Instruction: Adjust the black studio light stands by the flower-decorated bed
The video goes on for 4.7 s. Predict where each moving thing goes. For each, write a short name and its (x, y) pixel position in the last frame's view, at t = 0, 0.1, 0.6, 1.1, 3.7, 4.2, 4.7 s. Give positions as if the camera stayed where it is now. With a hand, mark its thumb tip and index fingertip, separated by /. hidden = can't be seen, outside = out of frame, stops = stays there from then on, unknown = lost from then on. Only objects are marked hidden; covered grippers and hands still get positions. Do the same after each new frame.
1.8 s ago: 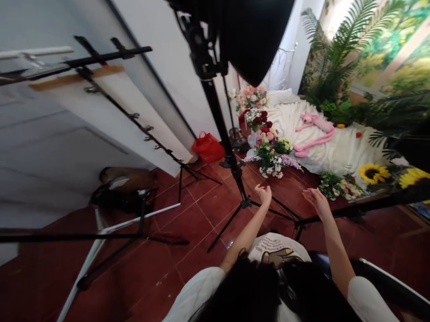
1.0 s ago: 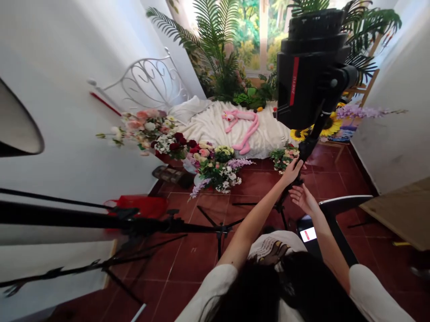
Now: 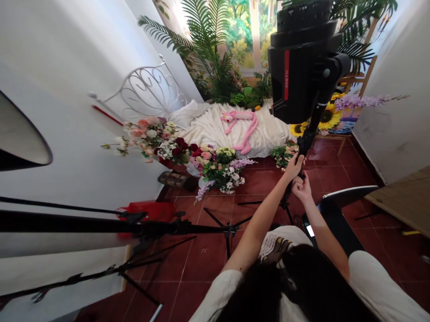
black light stand with red-striped strobe head: (310, 132) (309, 133) (309, 134) (309, 133) (305, 144) stops
right hand: (302, 171)/(304, 183) (302, 171)/(304, 183) (294, 177)/(304, 182) (302, 154)/(317, 144) (303, 181)/(298, 178) (304, 180)/(303, 173) (301, 185)/(296, 180)

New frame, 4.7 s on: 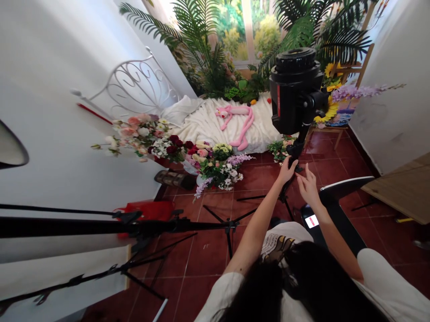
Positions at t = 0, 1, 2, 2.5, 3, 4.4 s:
black light stand with softbox: (87, 226) (87, 226) (87, 226) (65, 224) (69, 210) (93, 197)
right hand: (298, 179)/(293, 174) (297, 176)/(294, 168) (301, 173)/(299, 167) (278, 179)/(278, 178) (204, 200)/(206, 200) (169, 215)/(178, 212)

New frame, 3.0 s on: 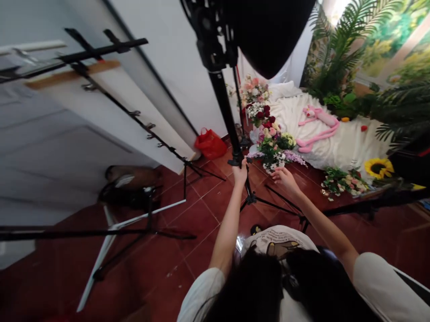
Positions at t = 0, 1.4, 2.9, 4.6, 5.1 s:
black light stand with softbox: (227, 116) (234, 117) (231, 116) (227, 97) (228, 98)
left hand: (244, 157)/(246, 165) (245, 158)/(247, 160) (245, 158)/(248, 163) (239, 152)/(243, 151) (237, 152)/(244, 159)
right hand: (270, 168)/(270, 170) (240, 158)/(246, 161) (244, 159)/(248, 163) (219, 143)/(228, 137) (251, 161)/(244, 152)

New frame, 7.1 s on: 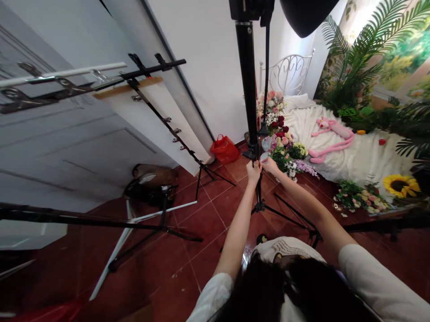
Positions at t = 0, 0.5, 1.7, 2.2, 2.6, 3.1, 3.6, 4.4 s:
black light stand with softbox: (251, 112) (251, 113) (251, 116) (251, 118) (279, 143) stops
black light stand with red-striped strobe head: (403, 224) (403, 224) (403, 224) (403, 224) (403, 224) (403, 224) outside outside
left hand: (255, 160)/(260, 167) (255, 160)/(260, 167) (257, 158)/(260, 164) (255, 165)/(255, 162) (277, 182)/(274, 179) (399, 215)/(398, 211) (416, 223)/(405, 226) (407, 222)/(396, 229)
right hand: (260, 165)/(262, 163) (265, 168)/(261, 165) (276, 173)/(278, 174) (313, 180)/(315, 179) (363, 214)/(363, 213) (386, 243)/(380, 241) (391, 253)/(388, 252) (386, 234)/(388, 245)

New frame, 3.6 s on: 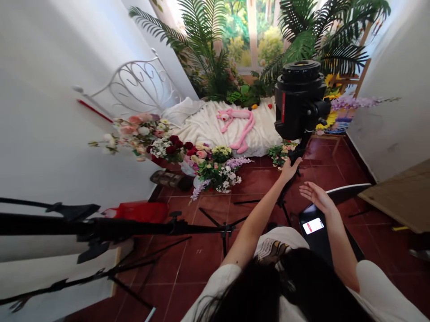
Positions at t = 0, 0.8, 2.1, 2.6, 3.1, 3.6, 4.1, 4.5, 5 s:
black light stand with red-striped strobe head: (303, 143) (303, 144) (303, 142) (307, 131) (313, 117) (311, 124) stops
left hand: (302, 155)/(301, 160) (300, 157)/(300, 165) (301, 160)/(302, 159) (298, 161)/(298, 160) (304, 147)/(301, 161) (302, 150)/(300, 164) stops
right hand: (306, 183)/(305, 184) (299, 173)/(303, 180) (287, 158)/(293, 151) (286, 154)/(295, 149) (289, 141)/(299, 133) (297, 179)/(303, 176) (295, 172)/(296, 183) (301, 169)/(298, 182) (292, 171)/(303, 181)

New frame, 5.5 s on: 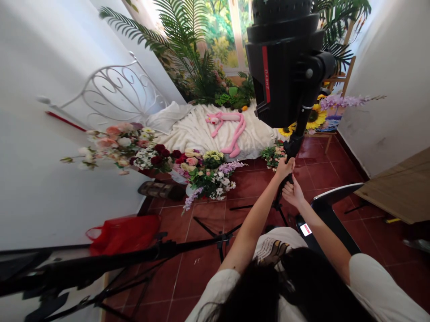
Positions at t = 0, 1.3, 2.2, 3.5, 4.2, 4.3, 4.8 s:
black light stand with softbox: (50, 273) (50, 273) (50, 273) hidden outside outside outside
black light stand with red-striped strobe head: (299, 131) (307, 130) (301, 133) (268, 195) stops
right hand: (293, 172)/(294, 188) (287, 178)/(293, 187) (290, 183)/(291, 191) (239, 205)/(243, 205) (164, 231)/(162, 232) (157, 236)/(152, 237) (176, 230)/(163, 233)

